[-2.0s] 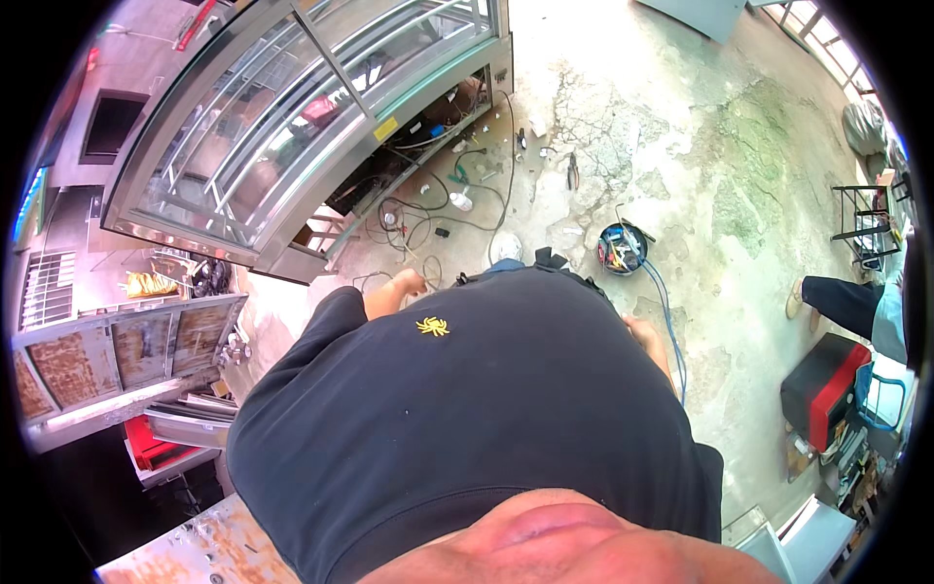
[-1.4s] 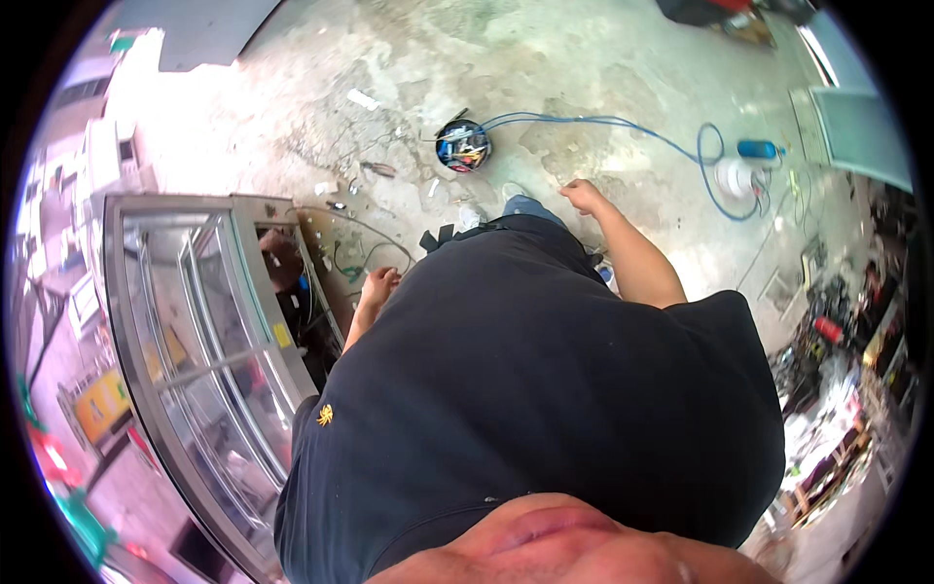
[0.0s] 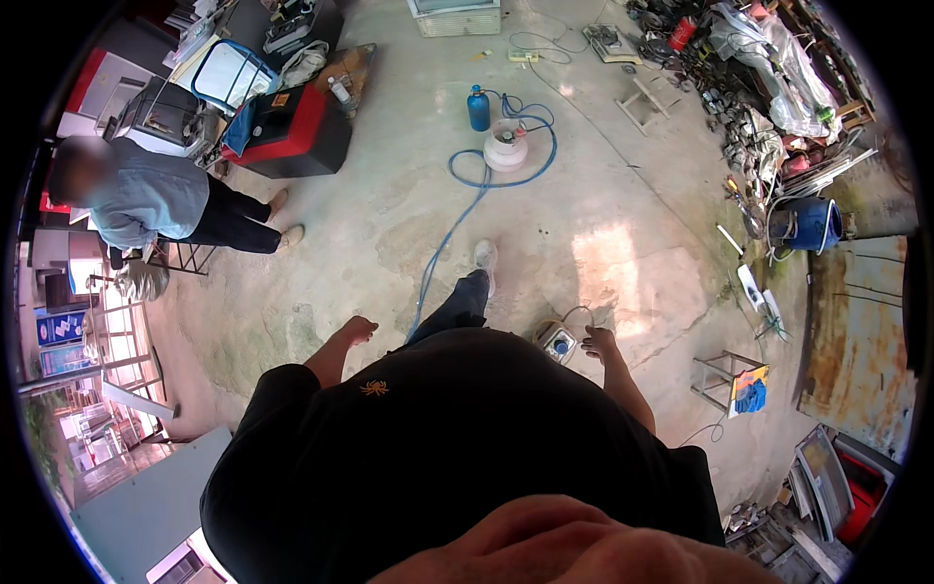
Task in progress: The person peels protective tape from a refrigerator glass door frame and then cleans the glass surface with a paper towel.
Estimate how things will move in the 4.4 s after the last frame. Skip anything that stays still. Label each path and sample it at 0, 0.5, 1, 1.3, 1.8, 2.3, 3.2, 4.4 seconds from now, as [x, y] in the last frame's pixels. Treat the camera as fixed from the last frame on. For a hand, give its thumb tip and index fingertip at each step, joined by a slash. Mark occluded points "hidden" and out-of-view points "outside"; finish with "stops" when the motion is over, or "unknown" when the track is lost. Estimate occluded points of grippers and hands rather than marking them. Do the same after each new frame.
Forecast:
refrigerator glass door with blue sticker: [454, 4] [454, 4] [454, 4] [454, 4] [454, 4] [454, 4] [454, 4] outside
left hand: [378, 324]/[372, 336] [470, 193]/[462, 204] [517, 132]/[514, 134] [531, 124]/[533, 123] [531, 44]/[528, 54] [501, 67]/[502, 77] [384, 59]/[388, 66] [341, 80]/[340, 83]
right hand: [588, 325]/[586, 334] [604, 310]/[603, 317] [664, 240]/[662, 251] [697, 182]/[694, 191] [659, 109]/[658, 121] [632, 40]/[636, 47] outside [422, 7]/[434, 6]

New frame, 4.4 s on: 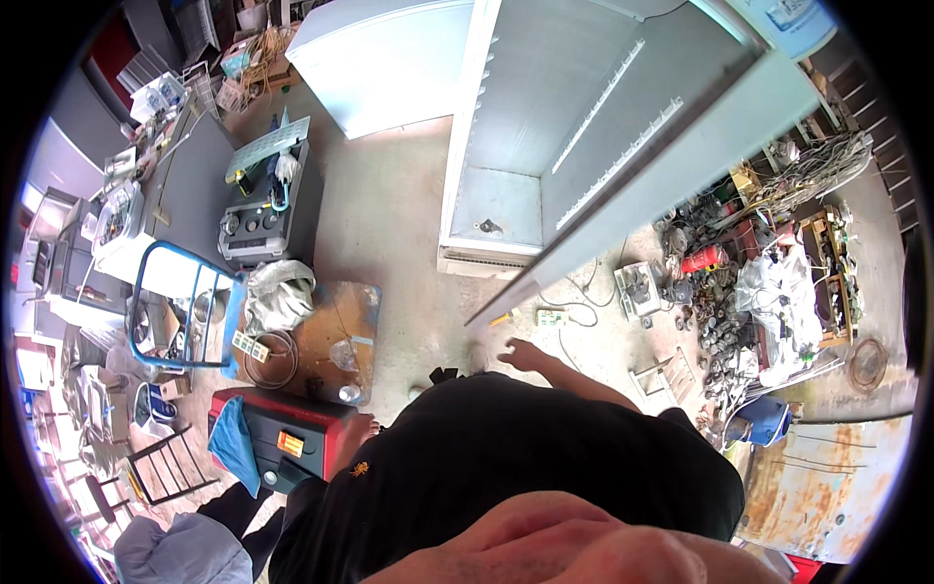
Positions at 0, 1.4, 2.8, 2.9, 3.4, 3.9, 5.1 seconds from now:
refrigerator glass door with blue sticker: [664, 178] [712, 258] [661, 274] [665, 268] [660, 271] [650, 275] [659, 272]
left hand: [372, 420]/[370, 421] [385, 257]/[385, 256] outside stops
right hand: [498, 359]/[506, 341] [606, 369]/[610, 371] [606, 361]/[607, 381] [604, 350]/[607, 372] [597, 338]/[602, 363] [590, 337]/[596, 362] [540, 352]/[537, 357]

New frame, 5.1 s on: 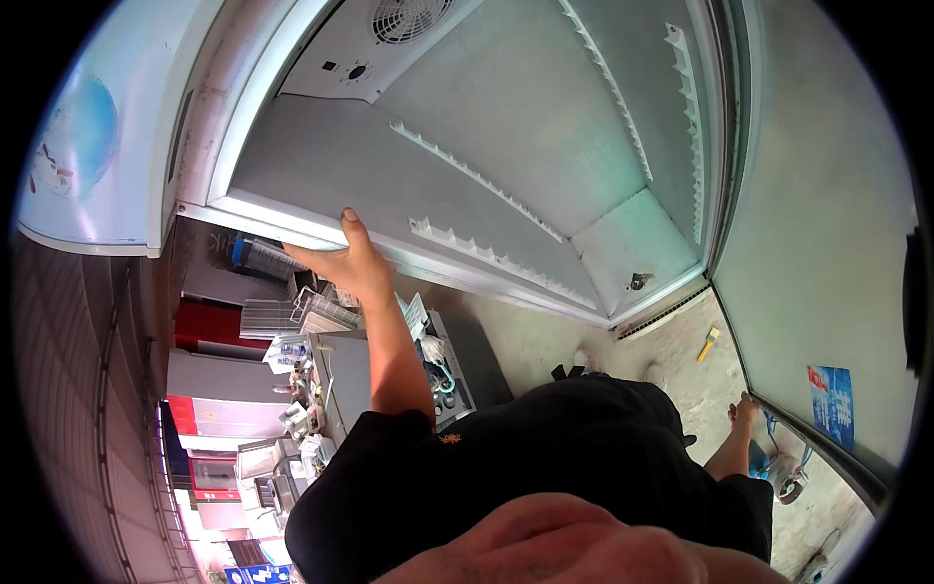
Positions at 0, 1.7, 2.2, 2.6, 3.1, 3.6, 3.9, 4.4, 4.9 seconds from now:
refrigerator glass door with blue sticker: [820, 255] [839, 312] [840, 313] [801, 304] [577, 183] stops
right hand: [747, 391]/[747, 393] [756, 423]/[761, 426] [746, 435]/[750, 436] [662, 431]/[683, 416] [682, 431]/[691, 422] [724, 533]/[722, 534] [676, 546]/[672, 546] [728, 506]/[725, 507] [763, 487]/[757, 493]

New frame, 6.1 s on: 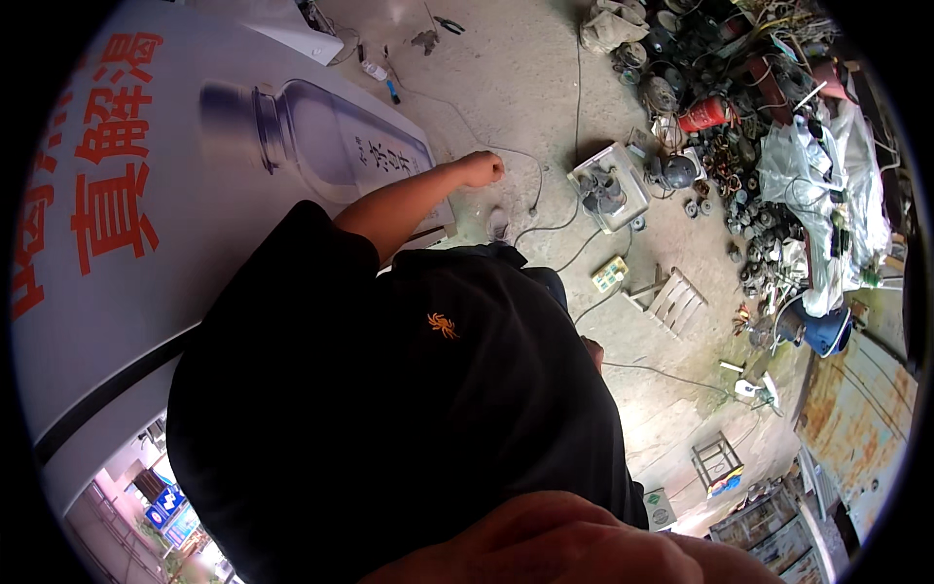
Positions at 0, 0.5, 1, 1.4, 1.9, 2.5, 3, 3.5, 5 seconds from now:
left hand: [499, 176]/[496, 174] [424, 187]/[419, 187] [450, 90]/[449, 97] [465, 51]/[459, 58] [450, 14]/[448, 21] [471, 17]/[473, 22] outside outside/[424, 1] [403, 14]/[402, 16]
right hand: [579, 333]/[576, 335] [620, 217]/[619, 224] [646, 50]/[648, 53] [627, 78]/[630, 85] [629, 12]/[634, 17] outside outside outside outside

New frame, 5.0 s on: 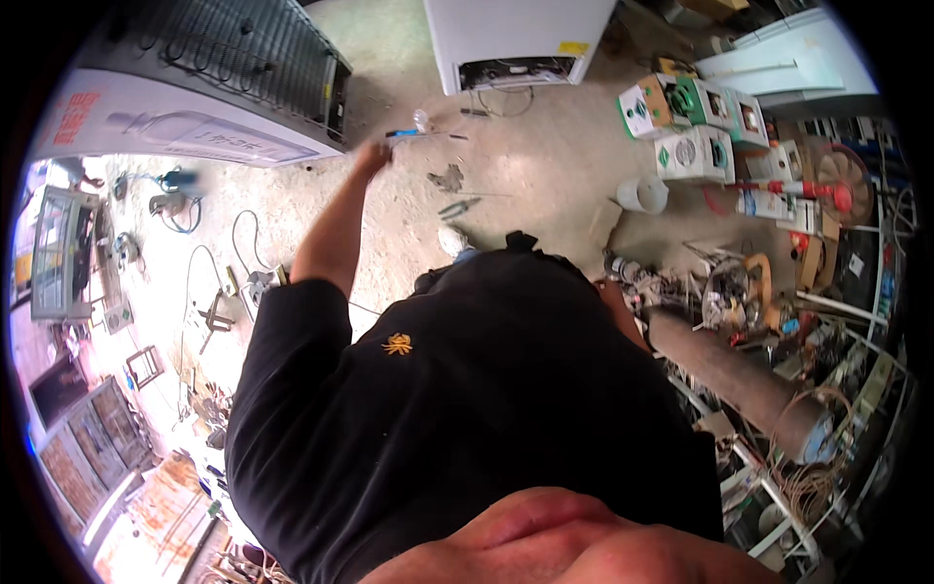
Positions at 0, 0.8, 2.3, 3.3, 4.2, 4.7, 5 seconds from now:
left hand: [384, 157]/[383, 156] [434, 332]/[439, 330] [390, 397]/[394, 395] [326, 354]/[329, 355] [274, 348]/[280, 348] [225, 290]/[232, 291] [184, 277]/[190, 276]
right hand: [588, 279]/[592, 280] [560, 239]/[562, 237] [559, 311]/[570, 311] [473, 213]/[487, 218] [330, 175]/[342, 171] [241, 164]/[251, 161] [223, 167]/[237, 161]

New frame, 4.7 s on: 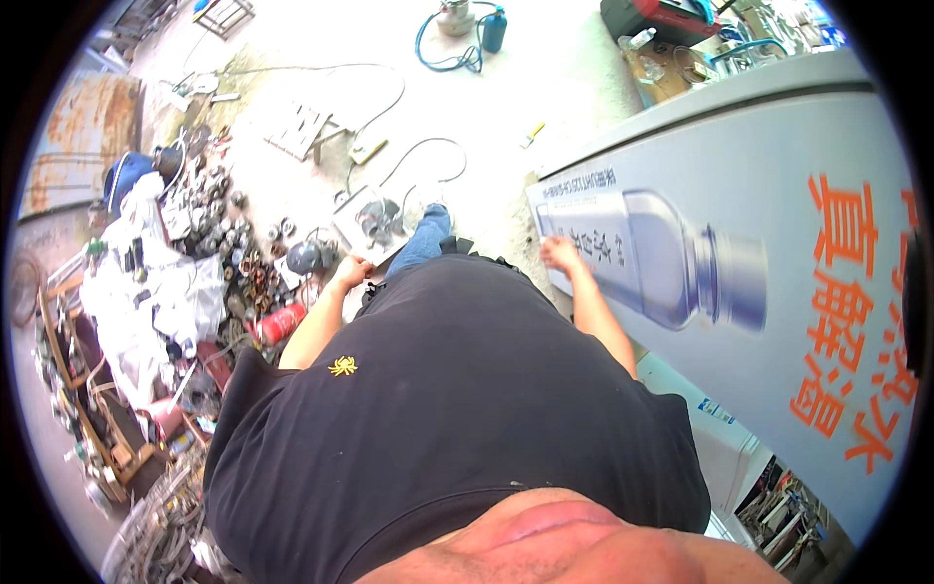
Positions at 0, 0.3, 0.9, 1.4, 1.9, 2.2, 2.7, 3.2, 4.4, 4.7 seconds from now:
left hand: [369, 264]/[371, 269] [350, 160]/[354, 168] [378, 107]/[378, 115] [435, 11]/[432, 16] outside outside outside outside outside outside
right hand: [538, 240]/[540, 243] [529, 202]/[536, 213] [549, 77]/[555, 86] [589, 107]/[586, 117] [609, 51]/[607, 59] [618, 19]/[618, 26] outside outside outside outside

